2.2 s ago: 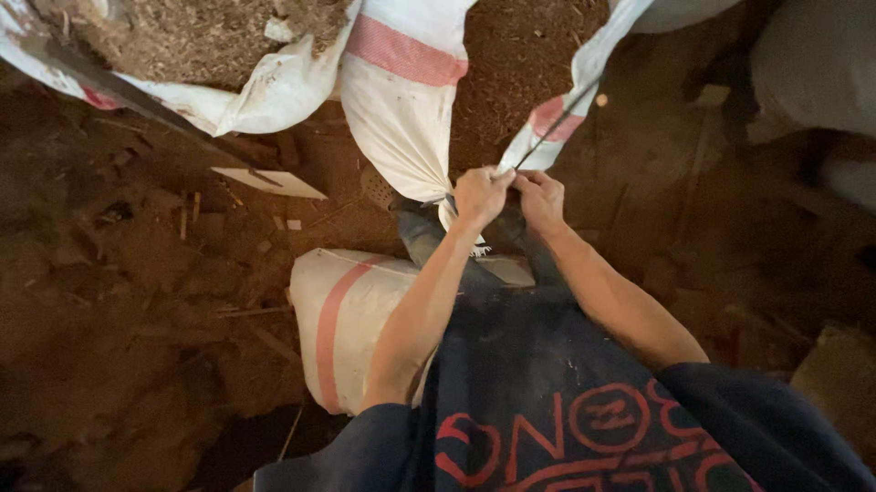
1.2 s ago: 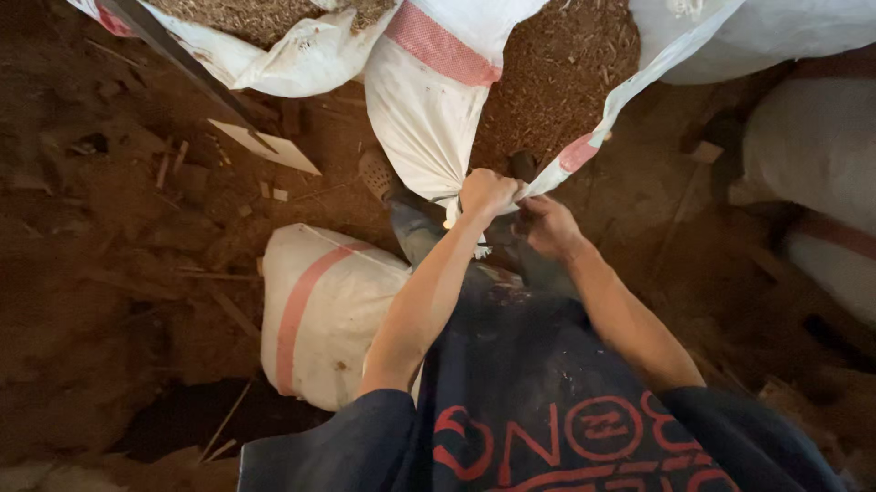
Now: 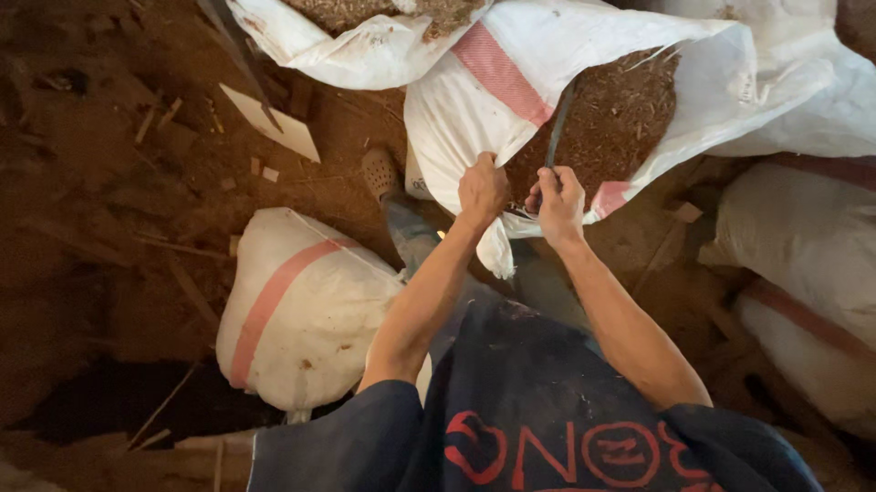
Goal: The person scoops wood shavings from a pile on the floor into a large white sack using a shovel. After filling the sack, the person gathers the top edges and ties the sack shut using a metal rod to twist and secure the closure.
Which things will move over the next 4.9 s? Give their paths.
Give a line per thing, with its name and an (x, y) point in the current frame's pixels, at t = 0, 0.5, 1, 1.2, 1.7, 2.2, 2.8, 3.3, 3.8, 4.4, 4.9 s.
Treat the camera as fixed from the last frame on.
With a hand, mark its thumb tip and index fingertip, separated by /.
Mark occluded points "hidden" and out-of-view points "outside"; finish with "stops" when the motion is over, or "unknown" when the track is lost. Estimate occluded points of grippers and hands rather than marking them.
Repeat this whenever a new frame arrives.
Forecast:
white woven sack with red stripe: (554, 116) (557, 106) (556, 111) (559, 115) (561, 111) (557, 102) (538, 111) (539, 108) (536, 108) (546, 112) (550, 112)
thin black tying strap: (553, 148) (536, 156) (526, 193) (530, 192) (524, 197) (519, 199) (515, 189) (517, 190) (491, 173) (494, 178) (496, 163)
left hand: (498, 168)/(492, 157) (496, 179)/(495, 165) (493, 192)/(503, 174) (494, 192)/(501, 182) (495, 191)/(492, 189) (495, 192)/(494, 183) (508, 201)/(503, 174) (512, 199)/(504, 175) (513, 203)/(512, 181) (490, 162)/(496, 157) (494, 170)/(493, 163)
right hand: (544, 170)/(540, 178) (529, 171)/(526, 179) (528, 169)/(523, 172) (527, 169)/(523, 174) (521, 178)/(518, 183) (518, 182)/(515, 183) (518, 169)/(500, 169) (527, 172)/(516, 177) (506, 162)/(500, 184) (504, 163)/(496, 162) (509, 160)/(510, 144)

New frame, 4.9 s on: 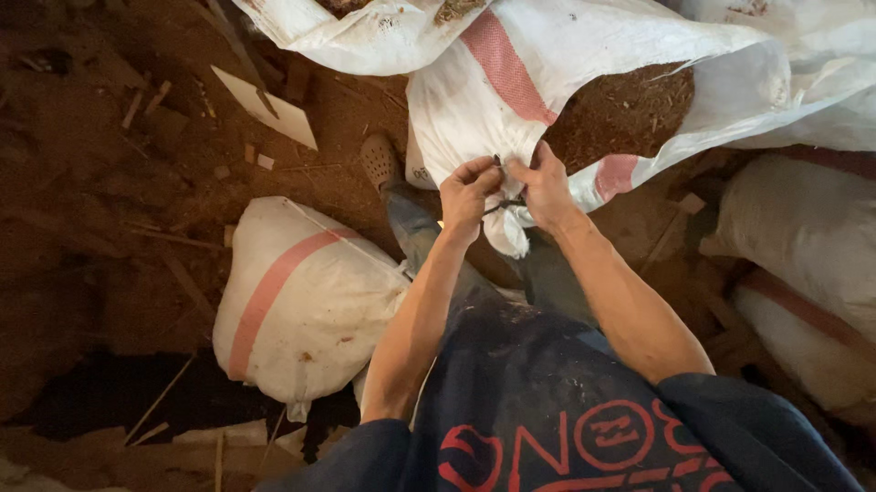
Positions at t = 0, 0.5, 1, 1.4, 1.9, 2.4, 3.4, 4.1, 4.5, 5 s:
white woven sack with red stripe: (554, 112) (556, 109) (557, 113) (564, 110) (543, 100) (557, 116) (582, 119) (564, 113) (563, 100) (563, 101)
thin black tying strap: (495, 163) (496, 166) (494, 169) (507, 163) (527, 35) (588, 37) (680, 179) (680, 218) (646, 209) (644, 207)
left hand: (492, 170)/(492, 162) (487, 165)/(484, 169) (477, 173)/(476, 166) (529, 172)/(526, 141) (540, 206)/(517, 138) (525, 174)/(521, 158) (545, 189)/(541, 157) (611, 163)/(589, 186) (615, 183)/(586, 211) (614, 201)/(581, 220)
right hand: (510, 161)/(511, 144) (503, 164)/(507, 140) (528, 161)/(536, 155) (527, 172)/(521, 153) (522, 53)/(519, 79) (585, 52)/(582, 75) (683, 187)/(676, 203) (677, 216)/(668, 221) (646, 207)/(637, 210) (639, 208)/(629, 211)

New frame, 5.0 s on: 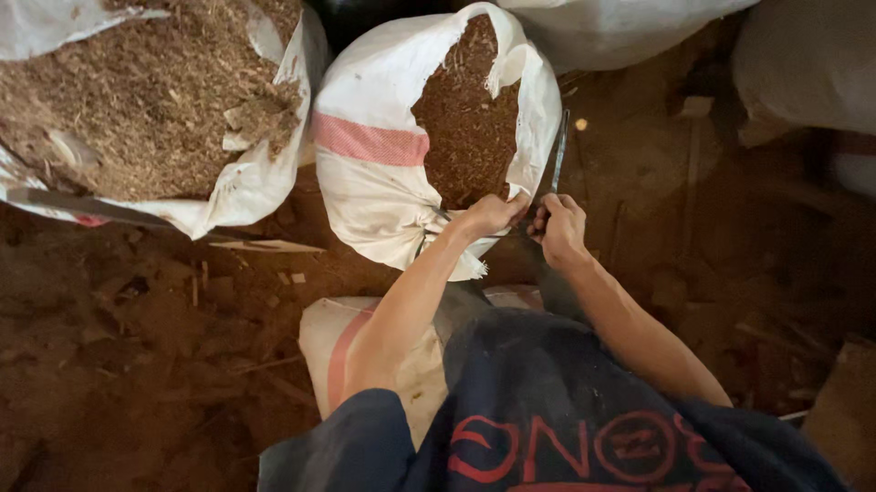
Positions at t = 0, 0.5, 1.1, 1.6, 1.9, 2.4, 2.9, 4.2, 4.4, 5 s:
white woven sack with red stripe: (435, 144) (442, 149) (442, 145) (438, 144) (437, 143) (415, 147) (416, 139) (428, 152) (428, 151) (443, 141)
thin black tying strap: (553, 191) (516, 180) (515, 219) (502, 218) (503, 218) (412, 160) (451, 185) (461, 129) (463, 130) (455, 145)
left hand: (527, 198)/(514, 224) (508, 186)/(513, 194) (508, 210)/(507, 203) (507, 207)/(506, 204) (492, 188)/(493, 187) (415, 156)/(414, 155) (409, 191)/(368, 171) (416, 140)/(410, 141) (419, 147)/(410, 147) (431, 156)/(433, 158)
right hand: (549, 195)/(541, 202) (518, 205)/(518, 208) (513, 207)/(503, 202) (517, 200)/(516, 208) (511, 194)/(505, 203) (515, 196)/(513, 178) (430, 123)/(435, 131) (465, 141)/(461, 154) (470, 141)/(467, 153) (456, 152)/(455, 160)

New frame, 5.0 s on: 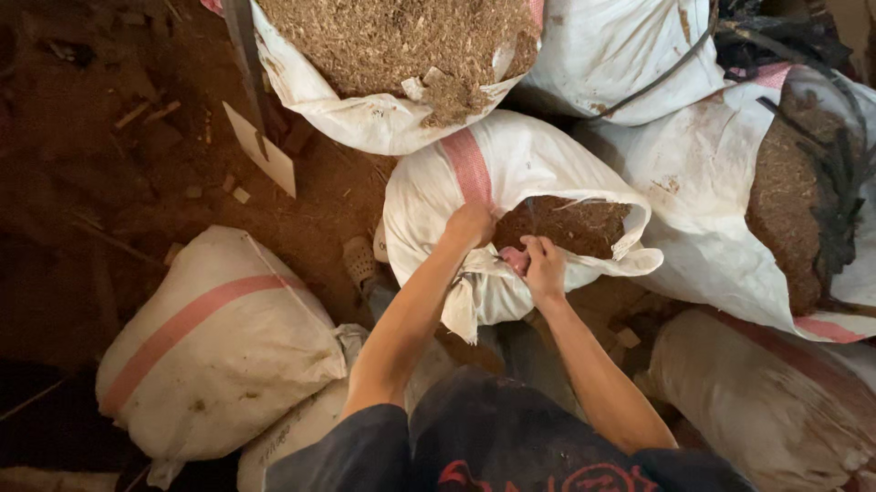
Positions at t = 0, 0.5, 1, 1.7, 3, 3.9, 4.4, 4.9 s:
thin black tying strap: (531, 232) (514, 255) (535, 254) (515, 251) (499, 225) (495, 217) (488, 220) (526, 183)
left hand: (490, 221)/(486, 222) (490, 227)/(487, 225) (491, 232)/(485, 228) (503, 251)/(499, 231) (490, 208)/(491, 215) (488, 210)/(489, 219) (467, 229)/(474, 232) (520, 223)/(506, 189)
right hand: (529, 238)/(518, 241) (516, 235)/(508, 236) (542, 230)/(544, 229) (508, 220)/(500, 217) (503, 213)/(503, 219) (498, 218)/(499, 220) (511, 207)/(509, 204) (534, 194)/(522, 196)

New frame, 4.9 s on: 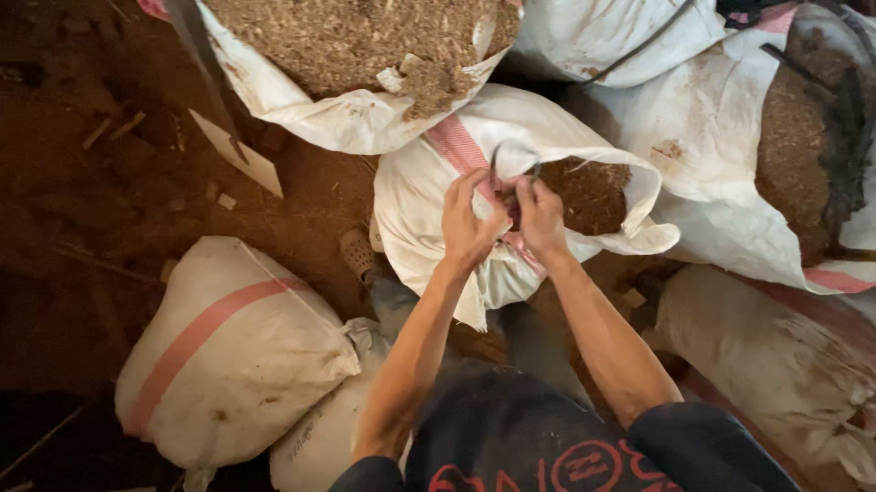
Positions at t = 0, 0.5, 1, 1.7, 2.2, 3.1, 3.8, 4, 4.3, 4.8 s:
white woven sack with red stripe: (504, 198) (514, 202) (510, 199) (544, 207) (521, 206) (508, 205) (512, 203) (509, 203) (512, 203) (521, 202)
thin black tying strap: (513, 171) (575, 229) (564, 230) (610, 298) (578, 279) (569, 280) (580, 289) (568, 292) (577, 277) (549, 278)
left hand: (511, 214)/(493, 180) (512, 225)/(501, 209) (528, 216)/(496, 203) (564, 242)/(569, 219) (568, 239)/(555, 237) (559, 262)/(542, 269) (554, 290)/(534, 270) (544, 282)/(535, 268) (561, 253)/(549, 254) (571, 261)/(561, 255)
right hand: (523, 181)/(511, 185) (577, 251)/(576, 258) (565, 255)/(559, 263) (606, 290)/(589, 284) (603, 277)/(587, 275) (597, 272)/(588, 270) (584, 287)/(575, 285) (580, 287)/(571, 284) (580, 277)/(574, 277) (562, 263)/(553, 258)

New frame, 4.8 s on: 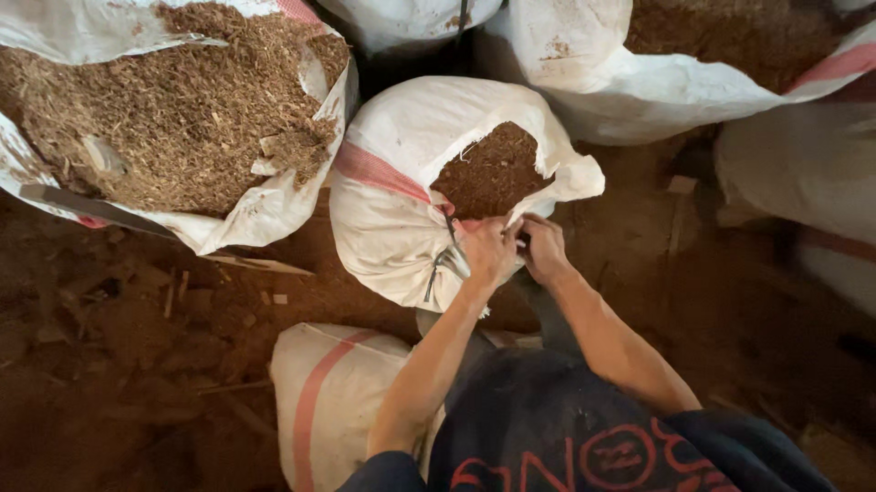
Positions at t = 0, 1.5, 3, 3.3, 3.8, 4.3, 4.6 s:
white woven sack with red stripe: (449, 194) (438, 200) (417, 200) (424, 194) (471, 198) (416, 201) (425, 202)
thin black tying strap: (520, 242) (524, 269) (474, 184) (455, 180) (340, 132) (418, 128) (420, 129)
left hand: (518, 222)/(512, 219) (524, 273)/(527, 252) (461, 194)/(453, 187) (457, 218)/(409, 181) (486, 227)/(473, 204) (462, 211)/(436, 187) (488, 183)/(456, 159)
right hand: (524, 222)/(515, 221) (529, 229)/(509, 236) (475, 213)/(471, 190) (464, 201)/(466, 214) (350, 139)/(358, 160) (388, 111)/(401, 120) (395, 116)/(411, 131)

